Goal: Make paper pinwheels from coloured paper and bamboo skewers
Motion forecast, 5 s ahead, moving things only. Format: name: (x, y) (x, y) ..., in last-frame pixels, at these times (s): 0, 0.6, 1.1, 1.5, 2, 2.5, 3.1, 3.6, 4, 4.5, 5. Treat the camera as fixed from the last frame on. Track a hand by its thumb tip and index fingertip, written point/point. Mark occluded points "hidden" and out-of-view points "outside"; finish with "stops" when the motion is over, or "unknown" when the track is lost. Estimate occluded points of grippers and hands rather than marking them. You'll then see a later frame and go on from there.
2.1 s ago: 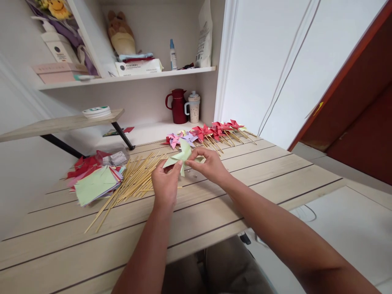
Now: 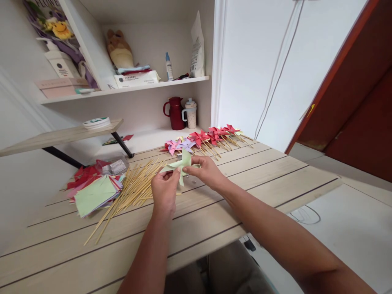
light green paper pinwheel: (182, 164) (184, 162) (184, 162) (183, 162) (183, 162) (184, 163) (183, 166) (183, 167) (183, 167) (178, 162) (172, 165)
left hand: (182, 167)/(178, 165) (185, 168)/(177, 168) (183, 167)/(177, 168) (183, 167)/(178, 165) (183, 167)/(178, 165) (183, 170)/(174, 159) (181, 171)/(181, 168) (180, 171)/(182, 170) (180, 170)/(182, 170) (176, 167)/(175, 164) (170, 167)/(169, 165)
right hand: (183, 169)/(183, 170) (184, 167)/(186, 168) (185, 168)/(187, 170) (185, 168)/(188, 171) (185, 169)/(189, 171) (188, 166)/(191, 169) (188, 169)/(188, 170) (189, 168)/(189, 171) (188, 169)/(189, 172) (188, 162)/(186, 154) (197, 174)/(196, 175)

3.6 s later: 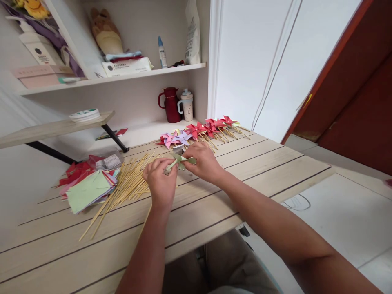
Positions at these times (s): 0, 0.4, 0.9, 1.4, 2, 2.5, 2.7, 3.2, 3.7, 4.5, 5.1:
light green paper pinwheel: (178, 160) (179, 160) (173, 155) (167, 158) (168, 158) (165, 157) (165, 157) (167, 157) (168, 158) (170, 155) (174, 154)
left hand: (175, 164)/(177, 163) (175, 164)/(177, 163) (171, 161)/(170, 157) (165, 161)/(163, 158) (166, 161)/(165, 158) (163, 161)/(162, 159) (164, 162)/(161, 159) (164, 162)/(162, 160) (167, 162)/(163, 160) (167, 161)/(165, 159) (175, 162)/(174, 162)
right hand: (184, 161)/(184, 164) (183, 162)/(185, 165) (183, 154)/(181, 146) (193, 166)/(192, 168) (195, 177)/(190, 175) (195, 177)/(191, 175) (196, 177)/(191, 175) (194, 179)/(192, 176) (193, 177)/(191, 177) (179, 163)/(180, 163) (179, 161)/(182, 164)

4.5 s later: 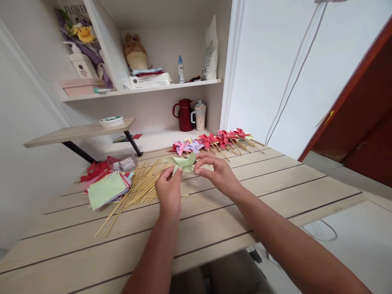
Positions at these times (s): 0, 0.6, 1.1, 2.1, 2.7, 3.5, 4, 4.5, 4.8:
left hand: (182, 167)/(179, 165) (189, 169)/(188, 169) (190, 170)/(189, 171) (186, 170)/(188, 172) (186, 170)/(188, 171) (185, 170)/(186, 170) (189, 170)/(186, 168) (186, 169)/(183, 167) (186, 169)/(185, 169)
right hand: (194, 171)/(195, 171) (194, 169)/(196, 172) (194, 170)/(196, 172) (192, 169)/(200, 142) (190, 169)/(193, 166) stops

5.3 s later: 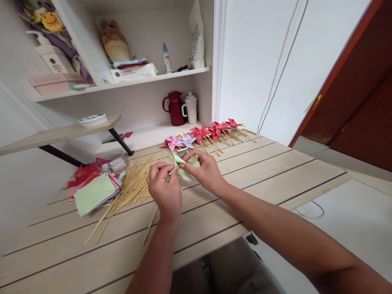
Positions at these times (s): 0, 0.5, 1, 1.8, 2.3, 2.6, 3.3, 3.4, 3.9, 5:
light green paper pinwheel: (181, 164) (181, 162) (183, 160) (179, 160) (170, 163) (172, 162) (180, 162) stops
left hand: (175, 166)/(177, 168) (177, 165)/(177, 168) (177, 167)/(180, 168) (174, 164)/(171, 164) (166, 164)/(162, 165) (168, 164)/(164, 165) (180, 165)/(176, 164) (181, 165)/(176, 165) (182, 166)/(178, 165) (173, 162)/(171, 161)
right hand: (181, 164)/(184, 163) (181, 163)/(186, 162) (182, 166)/(188, 166) (179, 165)/(182, 162) (188, 157)/(188, 154) (183, 164)/(183, 152) (180, 166)/(181, 162) (182, 162)/(181, 159) (185, 159)/(187, 162) (185, 161)/(188, 164)

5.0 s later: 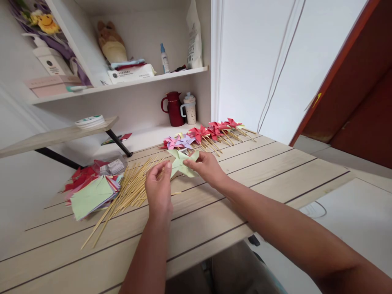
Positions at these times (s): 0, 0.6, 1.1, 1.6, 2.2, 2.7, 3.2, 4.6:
light green paper pinwheel: (181, 163) (180, 165) (179, 164) (173, 165) stops
left hand: (171, 163)/(170, 162) (179, 168)/(177, 168) (179, 168)/(178, 166) (171, 168)/(169, 168) (165, 168)/(162, 169) (167, 168)/(164, 170) (170, 167)/(166, 169) (171, 167)/(166, 170)
right hand: (184, 162)/(187, 165) (182, 163)/(185, 166) (181, 163)/(187, 168) (189, 156)/(189, 159) (191, 173)/(191, 172) (189, 172)/(188, 175) (190, 181)/(190, 178) (191, 181)/(189, 179)

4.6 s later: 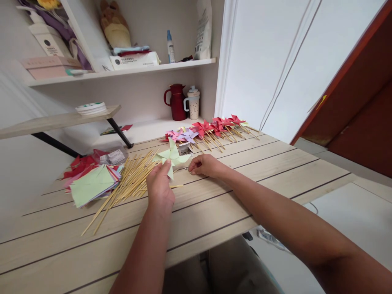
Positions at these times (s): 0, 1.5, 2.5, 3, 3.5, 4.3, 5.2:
light green paper pinwheel: (173, 158) (179, 152) (180, 151) (181, 151) (182, 151) (186, 147) (184, 152)
bamboo skewer: hidden (150, 217) (154, 210) stops
left hand: (174, 159)/(169, 162) (176, 158)/(174, 159) (181, 157)/(179, 159) (182, 158)/(178, 160) (182, 158)/(179, 160) (182, 157)/(179, 159) (181, 157)/(180, 155)
right hand: (192, 175)/(190, 172) (183, 161)/(185, 161) (186, 156)/(189, 159) (187, 156)/(189, 158) (187, 156)/(189, 158) (185, 155)/(191, 132) (185, 156)/(188, 153)

